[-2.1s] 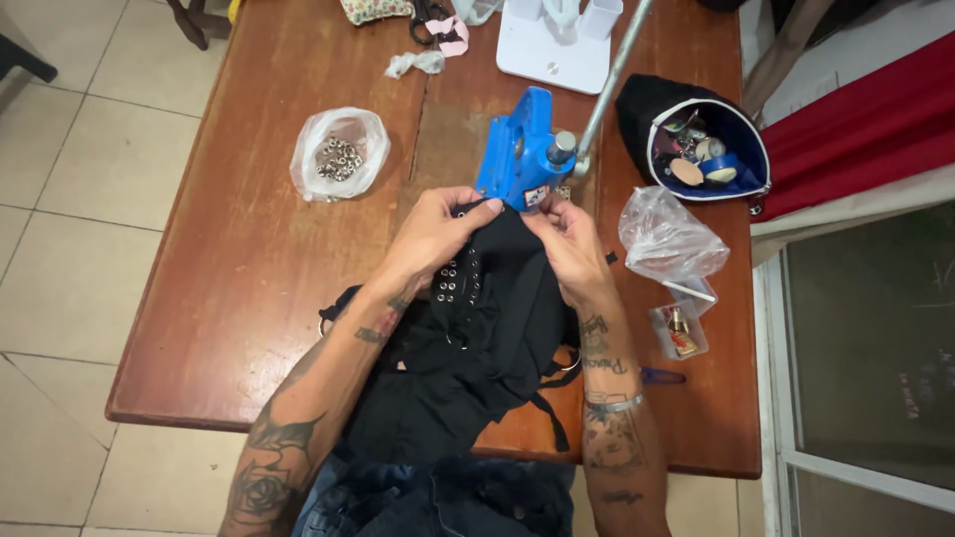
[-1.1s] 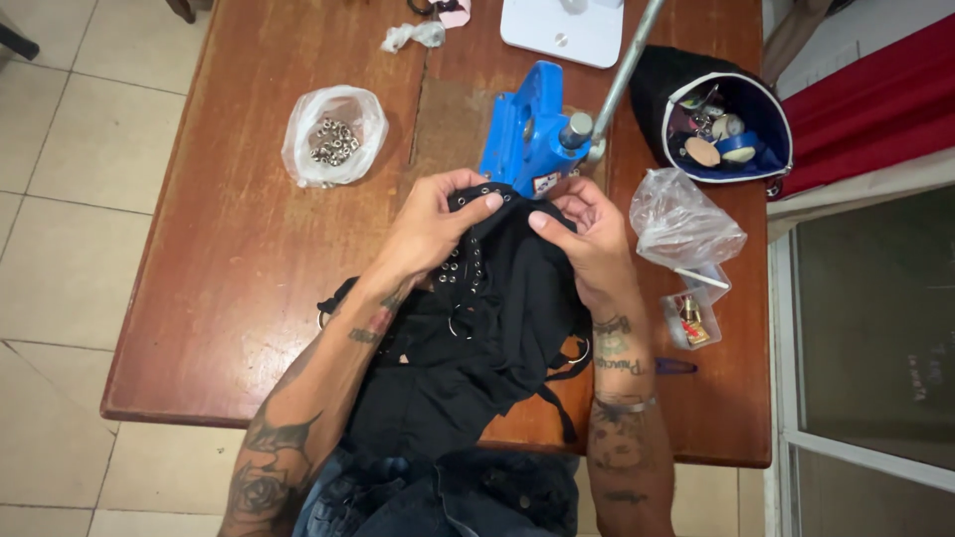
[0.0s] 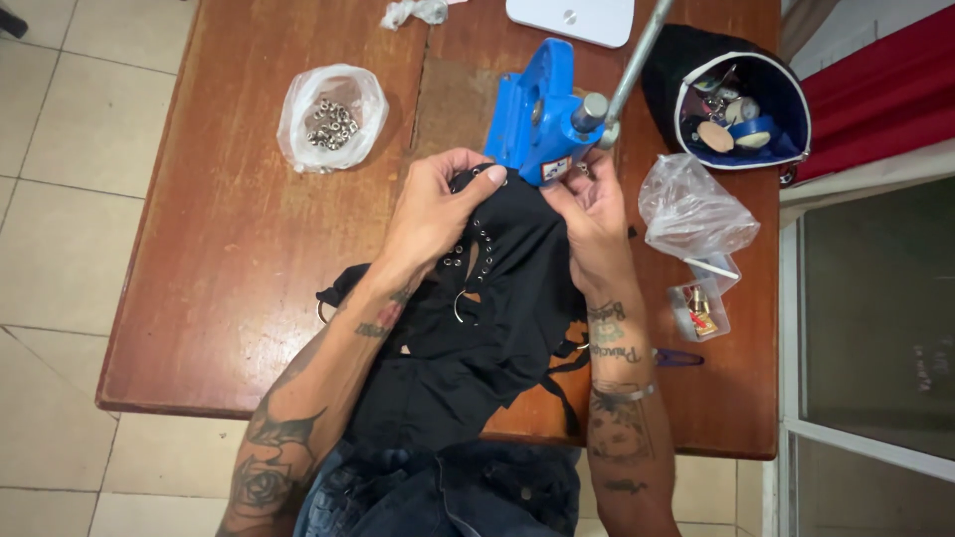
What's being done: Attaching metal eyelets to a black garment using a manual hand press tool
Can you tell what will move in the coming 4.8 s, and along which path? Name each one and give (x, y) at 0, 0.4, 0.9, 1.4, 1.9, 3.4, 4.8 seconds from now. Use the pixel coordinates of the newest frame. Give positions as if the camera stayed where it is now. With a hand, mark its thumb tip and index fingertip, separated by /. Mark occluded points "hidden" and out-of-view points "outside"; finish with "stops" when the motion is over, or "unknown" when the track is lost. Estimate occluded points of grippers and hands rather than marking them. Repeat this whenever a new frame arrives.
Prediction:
black garment with eyelets: (466, 322) (468, 323) (468, 323) (465, 324) (467, 323) (453, 367) (454, 384)
left hand: (506, 172)/(501, 175) (504, 167)/(499, 174) (480, 159)/(472, 145) (469, 152)/(455, 125) (500, 160)/(494, 142) (498, 304)/(492, 291) (466, 347)/(478, 334)
right hand: (541, 175)/(566, 148) (538, 172)/(567, 150) (538, 185)/(572, 163) (536, 181)/(575, 159) (545, 181)/(578, 154) (516, 309)/(537, 276) (660, 368)/(669, 329)

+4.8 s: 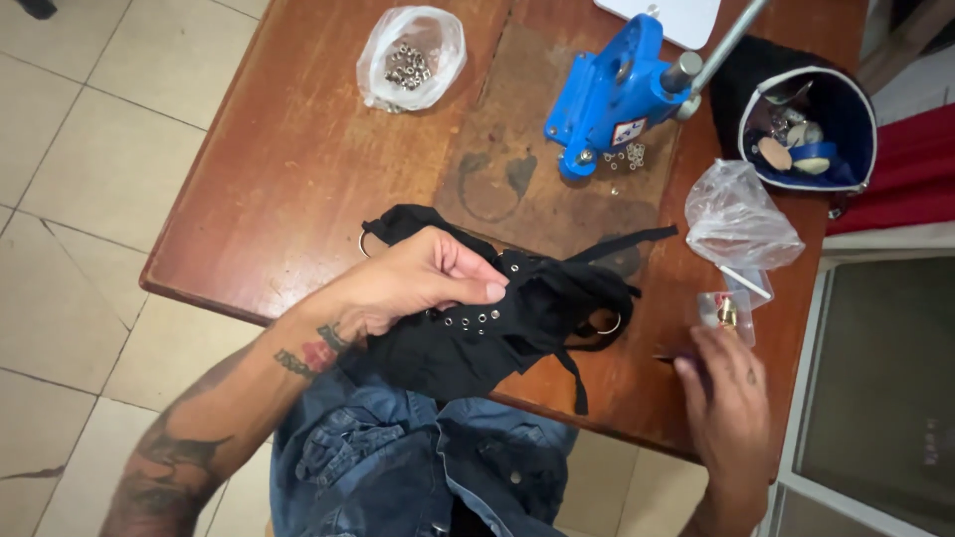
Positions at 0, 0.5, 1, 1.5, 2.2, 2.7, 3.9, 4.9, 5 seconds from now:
black garment with eyelets: (480, 331) (478, 325) (480, 338) (473, 343) (472, 344) (472, 350) (482, 312) (503, 286) (504, 285)
purple thread snips: (679, 358) (685, 363) (623, 369) (520, 379) (516, 368) (513, 365) (694, 354) stops
left hand: (500, 297)/(512, 290) (505, 300)/(503, 302) (501, 317)/(504, 318) (502, 322)/(502, 333) (502, 328)/(507, 332) (504, 332)/(502, 340) (555, 241)/(552, 237) (565, 153)/(557, 158) (562, 152)/(557, 157)
right hand: (678, 366)/(695, 330) (674, 372)/(683, 358) (673, 402)/(657, 354) (505, 379)/(536, 359) (499, 369)/(528, 351) (497, 370)/(528, 355) (569, 226)/(561, 236) (597, 153)/(593, 149) (594, 153)/(591, 145)

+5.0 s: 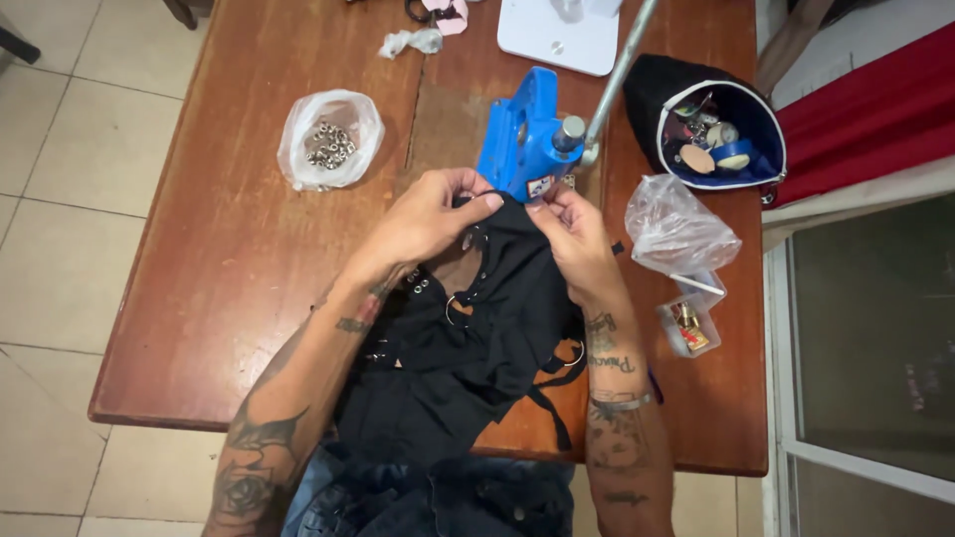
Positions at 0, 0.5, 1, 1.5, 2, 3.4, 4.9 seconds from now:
left hand: (493, 202)/(490, 205) (495, 201)/(488, 209) (500, 198)/(489, 203) (513, 209)/(517, 176) (514, 215)/(512, 198) (517, 215)/(510, 201) (519, 212)/(518, 189)
right hand: (521, 199)/(518, 191) (523, 195)/(526, 199) (519, 199)/(528, 201) (517, 202)/(526, 196) (587, 200)/(594, 173) (599, 199)/(605, 187) (521, 200)/(532, 196)

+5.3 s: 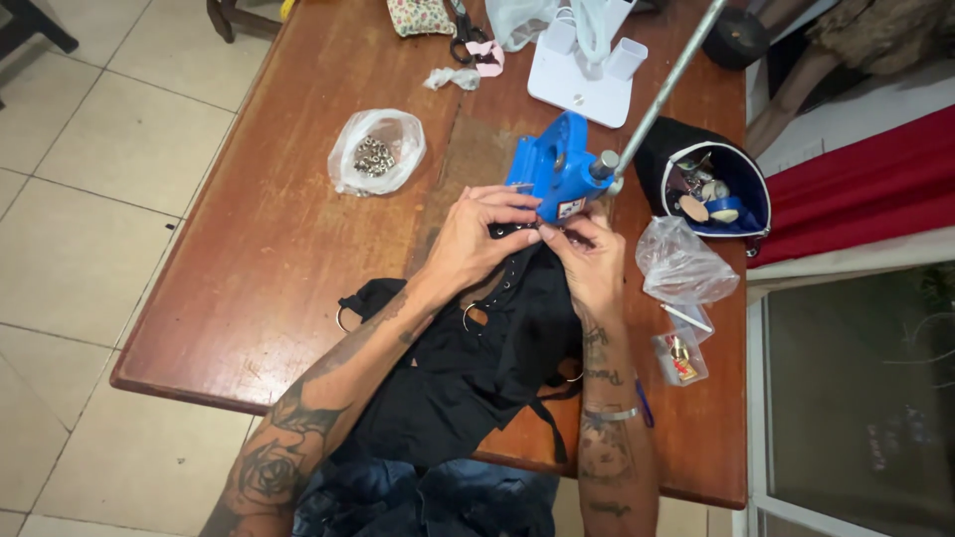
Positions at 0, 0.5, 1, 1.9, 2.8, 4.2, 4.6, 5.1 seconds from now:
right hand: (536, 228)/(546, 227) (532, 225)/(544, 217) (540, 228)/(550, 222) (542, 229)/(557, 232) (539, 229)/(552, 230) (538, 223)/(552, 227) (534, 231)/(553, 235) (758, 129)/(739, 106)

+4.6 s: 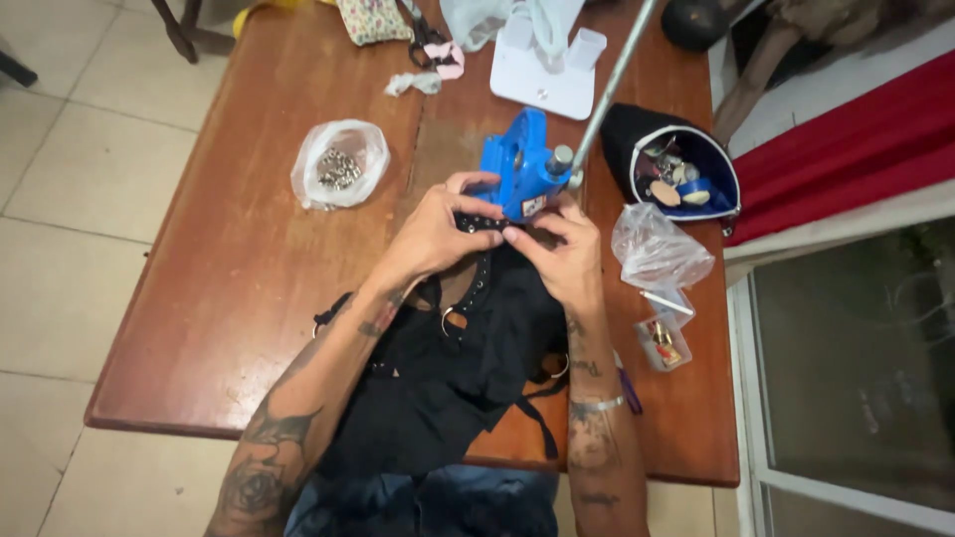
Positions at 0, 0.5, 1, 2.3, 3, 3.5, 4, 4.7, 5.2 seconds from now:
black garment with eyelets: (455, 355) (453, 354) (456, 351) (458, 350) (463, 348) (452, 369) (456, 373) (442, 377) (443, 379)
metal lever of the blue hand press: (613, 82) (613, 82) (661, 91) (649, 155) (622, 85) stops
left hand: (497, 243)/(507, 216) (498, 245)/(508, 217) (503, 237)/(509, 218) (503, 241)/(509, 219) (493, 219)/(488, 213) (483, 281)/(477, 277) (472, 309)/(455, 314) (467, 326)/(469, 306) (490, 301)/(486, 298)
right hand: (504, 229)/(524, 232) (707, 109)/(689, 87) outside (836, 128)/(752, 201) (526, 223)/(527, 214) (496, 282)/(492, 270) (546, 283)/(551, 267) (508, 226)/(522, 235) (499, 301)/(491, 283)

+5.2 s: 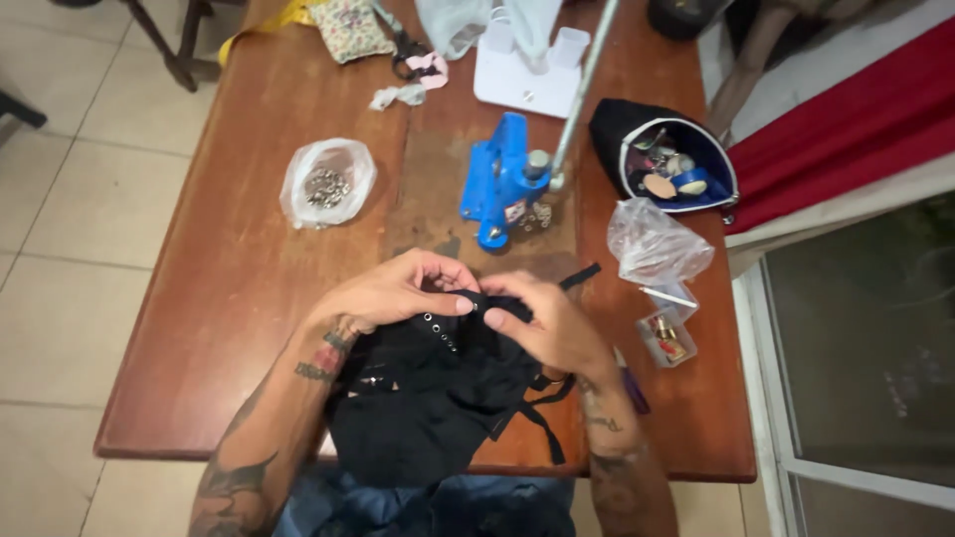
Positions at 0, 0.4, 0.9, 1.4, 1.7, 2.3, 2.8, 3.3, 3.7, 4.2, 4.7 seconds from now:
black garment with eyelets: (436, 388) (450, 369) (449, 365) (441, 366) (441, 366) (450, 355) (452, 354) (450, 356) (451, 360) (461, 355) (459, 359)
left hand: (479, 306)/(476, 304) (490, 265)/(489, 269) (486, 260)/(487, 258) (487, 262)/(495, 263) (482, 260)/(488, 265) (485, 234)/(481, 234) (486, 226)/(478, 232) (483, 225)/(472, 229) (503, 235)/(504, 219) (502, 235)/(499, 225) (500, 237)/(498, 227)
right hand: (488, 306)/(479, 288) (503, 262)/(497, 257) (508, 260)/(501, 257) (509, 272)/(499, 272) (513, 272)/(502, 275) (509, 233)/(502, 234) (510, 219)/(509, 222) (502, 226)/(502, 219) (500, 225)/(499, 221) (571, 225)/(580, 214) (552, 239)/(576, 229)

